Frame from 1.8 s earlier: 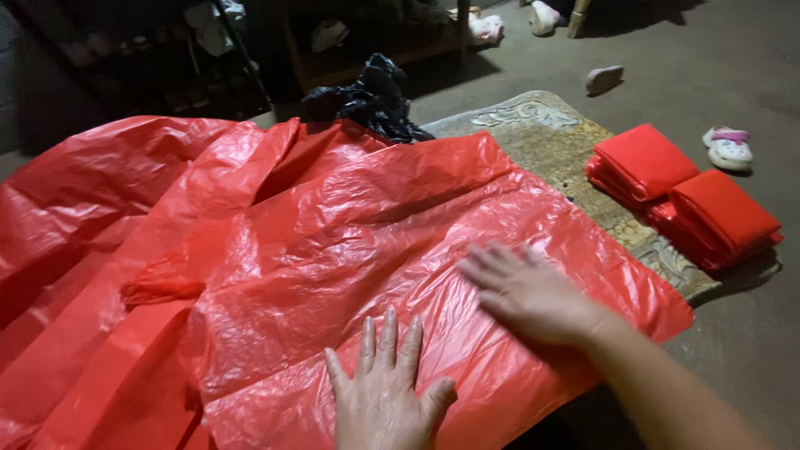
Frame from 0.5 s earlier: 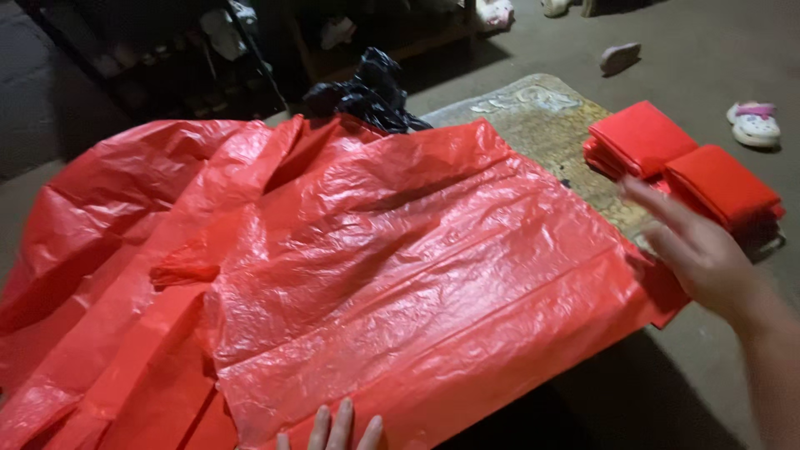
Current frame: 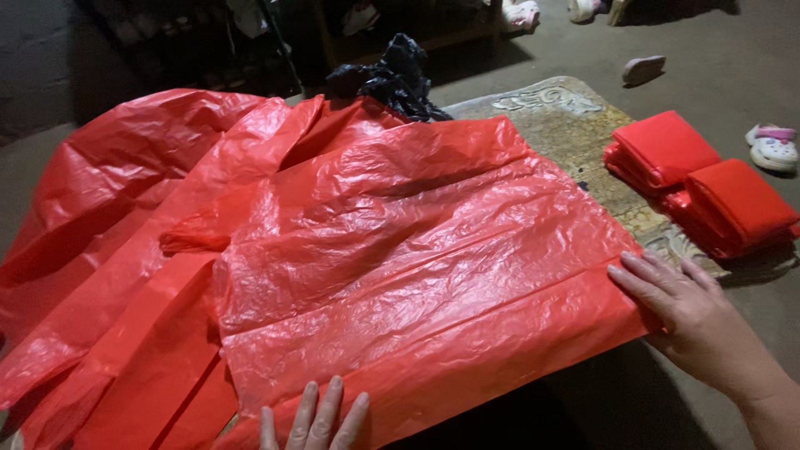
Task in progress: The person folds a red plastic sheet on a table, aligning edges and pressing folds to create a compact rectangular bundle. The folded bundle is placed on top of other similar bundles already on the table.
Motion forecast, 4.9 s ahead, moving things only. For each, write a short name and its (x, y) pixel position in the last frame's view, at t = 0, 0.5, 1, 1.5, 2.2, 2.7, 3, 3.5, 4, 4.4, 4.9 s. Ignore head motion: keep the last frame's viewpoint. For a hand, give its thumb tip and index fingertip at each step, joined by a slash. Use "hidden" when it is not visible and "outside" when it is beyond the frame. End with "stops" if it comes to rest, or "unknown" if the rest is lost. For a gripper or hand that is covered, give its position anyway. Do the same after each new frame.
red plastic bag: (400, 278) (406, 280) (395, 277) (389, 273) (383, 268) (383, 262) (385, 259) (379, 266) (378, 263) (391, 248) (395, 249)
left hand: (357, 428)/(354, 391) (336, 434)/(338, 392) (305, 437)/(313, 392) outside/(197, 424) (162, 375)/(141, 340) (442, 362)/(427, 306) (440, 365)/(425, 311) (438, 370)/(425, 310) (451, 359)/(424, 292) (467, 305)/(449, 252) (373, 346)/(354, 301)
right hand: (643, 326)/(614, 268) (650, 331)/(625, 270) (648, 329)/(628, 270) (674, 294)/(660, 282) (626, 242)/(639, 245) (622, 236)/(642, 237) (547, 295)/(553, 245) (605, 285)/(612, 238) (564, 261)/(584, 210) (459, 317)/(438, 247) (457, 308)/(443, 261)

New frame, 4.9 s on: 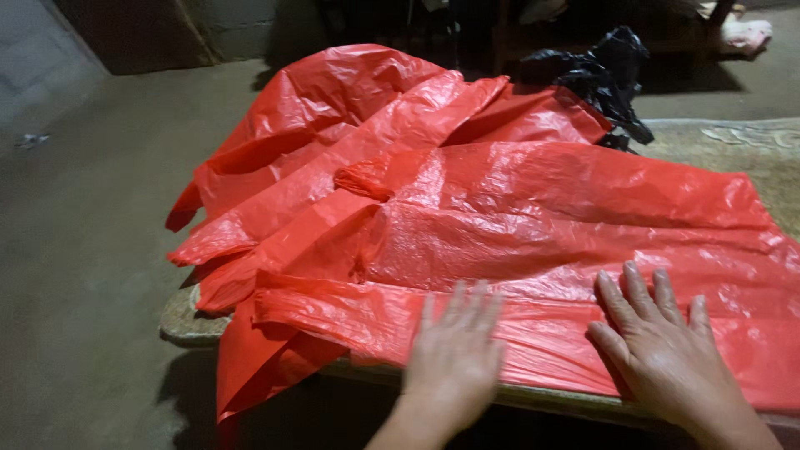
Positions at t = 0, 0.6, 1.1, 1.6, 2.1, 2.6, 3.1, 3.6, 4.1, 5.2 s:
red plastic bag: (550, 256) (542, 254) (485, 246) (488, 245) (490, 242) (490, 245) (494, 238) (488, 239) (492, 239) (532, 261)
left hand: (499, 342)/(491, 292) (235, 324)/(230, 312) (264, 283)/(258, 298) (270, 280)/(265, 296) (267, 280)/(268, 297) (251, 282)/(252, 299) (332, 327)/(313, 284) (222, 307)/(224, 308) (242, 292)/(232, 304) (515, 335)/(511, 285)
right hand: (597, 343)/(597, 287) (579, 324)/(579, 270) (336, 323)/(314, 319) (335, 333)/(314, 330) (331, 358)/(286, 317) (335, 324)/(302, 312) (360, 295)/(332, 276) (358, 296)/(327, 285) (355, 298)/(330, 289) (534, 370)/(531, 304)

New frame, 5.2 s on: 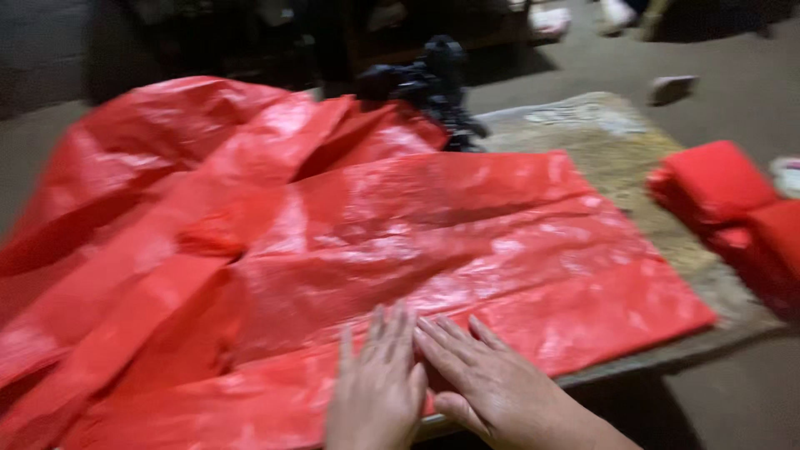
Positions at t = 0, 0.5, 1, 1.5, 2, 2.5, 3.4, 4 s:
red plastic bag: (412, 281) (400, 275) (404, 285) (404, 299) (411, 282) (404, 275) (402, 277) (417, 281)
left hand: (414, 363)/(399, 310) (422, 383)/(401, 313) (360, 418)/(368, 349) (267, 440)/(286, 398) (246, 334)/(232, 310) (396, 353)/(397, 298) (352, 317)/(335, 281) (463, 344)/(460, 292)
right hand: (436, 403)/(418, 331) (650, 322)/(645, 268) (672, 382)/(642, 286) (711, 353)/(685, 330) (684, 271)/(669, 259) (653, 272)/(670, 261) (668, 269)/(684, 241) (597, 324)/(598, 264)

